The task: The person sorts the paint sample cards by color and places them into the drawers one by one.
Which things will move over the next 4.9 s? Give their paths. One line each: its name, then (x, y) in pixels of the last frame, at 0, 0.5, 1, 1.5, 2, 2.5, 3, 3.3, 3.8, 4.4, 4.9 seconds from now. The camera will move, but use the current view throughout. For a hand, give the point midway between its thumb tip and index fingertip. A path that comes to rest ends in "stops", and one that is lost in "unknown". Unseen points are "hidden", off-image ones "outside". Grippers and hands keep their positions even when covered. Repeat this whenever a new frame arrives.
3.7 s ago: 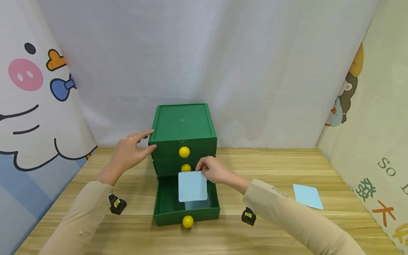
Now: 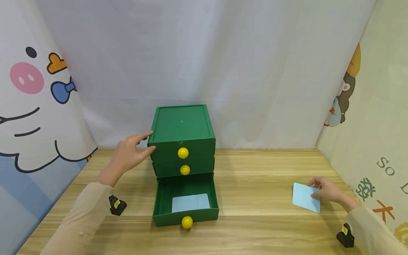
light blue paint sample card: (306, 198) (288, 189) (255, 173) (217, 179) (196, 195) (193, 201) stops
green drawer with yellow knob: (186, 203) (186, 203) (186, 203) (186, 203) (186, 203) (186, 203) (186, 203) (186, 203) (186, 203) (185, 201) (185, 193)
right hand: (301, 188) (288, 176) (258, 161) (221, 164) (203, 179) (201, 187) (203, 183) (196, 196) (190, 217) (186, 215) (185, 203)

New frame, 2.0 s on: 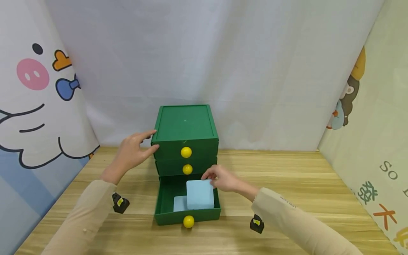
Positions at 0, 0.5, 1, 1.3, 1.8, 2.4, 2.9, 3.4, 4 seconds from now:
green drawer with yellow knob: (187, 202) (187, 202) (187, 202) (187, 202) (187, 202) (187, 200) (187, 193) (187, 186) hidden
right hand: (205, 178) (202, 187) (205, 182) (198, 196) (192, 216) (187, 214) (187, 202) (187, 190) unknown

